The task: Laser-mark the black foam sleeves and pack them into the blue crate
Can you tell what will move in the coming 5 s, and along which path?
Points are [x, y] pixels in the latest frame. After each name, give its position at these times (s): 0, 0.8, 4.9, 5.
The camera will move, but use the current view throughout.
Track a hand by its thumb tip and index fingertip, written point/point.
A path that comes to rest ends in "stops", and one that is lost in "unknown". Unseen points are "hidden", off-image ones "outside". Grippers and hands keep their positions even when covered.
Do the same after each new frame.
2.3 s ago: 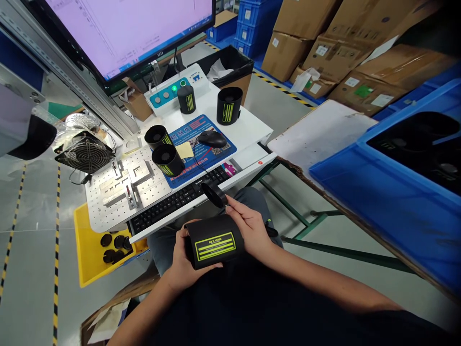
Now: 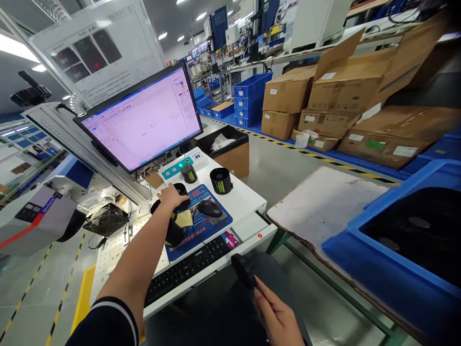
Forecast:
round black plastic cap: [243, 272] outside hidden hidden
left hand: [188, 196]/[173, 188] outside outside outside
right hand: [253, 289]/[248, 275] outside outside outside

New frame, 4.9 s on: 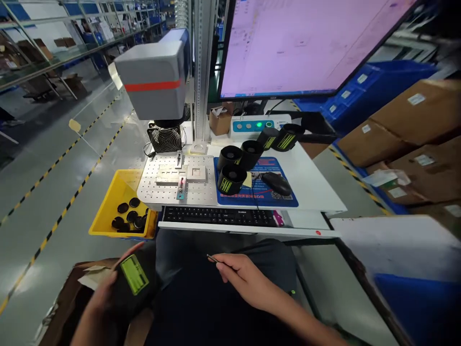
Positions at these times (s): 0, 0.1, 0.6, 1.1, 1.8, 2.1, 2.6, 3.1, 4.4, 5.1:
black foam sleeve with green label: [133, 279] [161, 271] [188, 270] [196, 268] [230, 282] [236, 284] [238, 283] [234, 276] [231, 234] [275, 222]
round black plastic cap: hidden hidden hidden hidden hidden hidden hidden hidden [332, 256] [354, 267]
thin metal pry tool: [212, 259] [220, 261] [260, 257] [242, 259] [263, 280] [271, 283] [272, 290] [259, 269] hidden hidden
left hand: [123, 265]/[140, 252] [145, 254]/[169, 239] [183, 240]/[209, 247] [199, 258]/[209, 244] [246, 312]/[229, 240] [259, 324]/[236, 244] [258, 322]/[239, 245] [255, 306]/[230, 242] [257, 203]/[297, 225] [352, 194]/[357, 225]
right hand: [217, 263]/[217, 279] [223, 267]/[218, 277] [262, 259]/[254, 269] [252, 267]/[231, 255] [273, 285]/[250, 270] [285, 290]/[257, 273] [286, 296]/[258, 275] [268, 279]/[249, 259] [359, 280]/[323, 259] [384, 293]/[342, 269]

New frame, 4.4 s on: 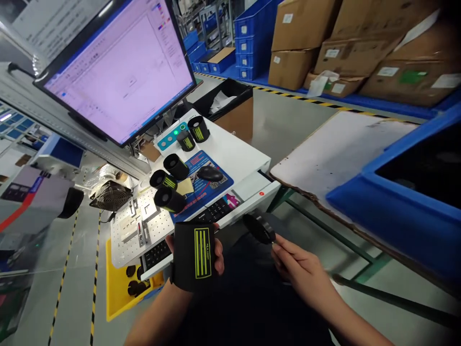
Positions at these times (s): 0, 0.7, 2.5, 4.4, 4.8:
black foam sleeve with green label: [194, 255] [218, 221] [219, 148] stops
round black plastic cap: [259, 228] [286, 221] [159, 311] hidden hidden
thin metal pry tool: hidden hidden hidden [207, 279] [185, 300]
left hand: [164, 237]/[218, 221] [205, 192]/[249, 196] [158, 307]/[160, 308] outside outside
right hand: [271, 244]/[264, 230] [304, 236]/[287, 226] unknown

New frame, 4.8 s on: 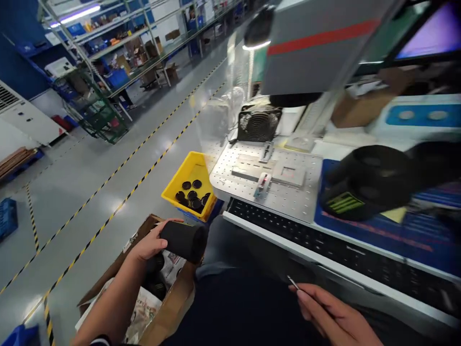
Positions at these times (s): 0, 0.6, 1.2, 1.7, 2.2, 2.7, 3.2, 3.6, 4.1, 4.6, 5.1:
black foam sleeve with green label: [183, 240] [317, 302] [323, 293] [270, 276] [276, 278] [274, 278] [277, 279] [308, 289] [328, 315] [322, 308] [304, 282]
thin metal pry tool: [293, 284] [328, 295] [375, 310] [358, 317] [347, 308] [345, 309] [343, 307] [353, 312] [371, 317] hidden hidden
left hand: [169, 241]/[183, 221] [313, 269]/[299, 270] [312, 277]/[295, 258] [261, 237]/[298, 264] [269, 238]/[306, 270] [268, 238]/[303, 272] [270, 239]/[304, 269] [310, 305]/[312, 261] [307, 338]/[341, 298] [343, 293]/[338, 299] [301, 266]/[303, 273]
right hand: [301, 294]/[293, 299] [339, 333]/[344, 289] [351, 329]/[346, 292] [372, 327]/[327, 301] [362, 323]/[329, 293] [361, 327]/[328, 293] [360, 327]/[329, 293] [372, 333]/[337, 293] outside/[359, 302] outside/[355, 297] [361, 312]/[333, 278]

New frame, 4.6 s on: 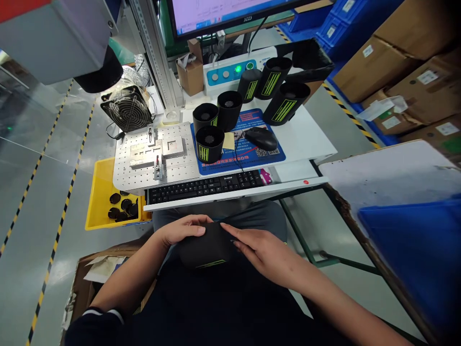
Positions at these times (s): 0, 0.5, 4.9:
black foam sleeve with green label: [206, 247] [201, 234] [285, 185]
left hand: [206, 230]/[217, 230] [191, 226]/[203, 225] [296, 194]/[266, 166]
right hand: [239, 243]/[218, 223] [227, 228]/[214, 216] [291, 216]/[276, 204]

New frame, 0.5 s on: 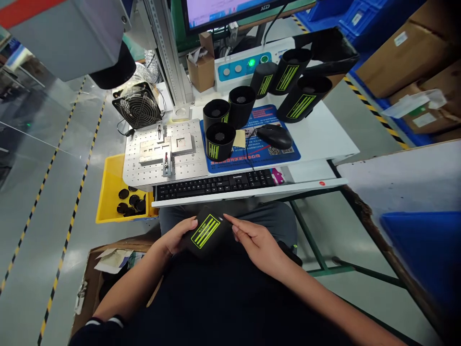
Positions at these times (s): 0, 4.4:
black foam sleeve with green label: [208, 232] [302, 185]
left hand: [199, 223]/[210, 223] [315, 195]/[281, 165]
right hand: [235, 228]/[222, 215] [304, 218]/[288, 204]

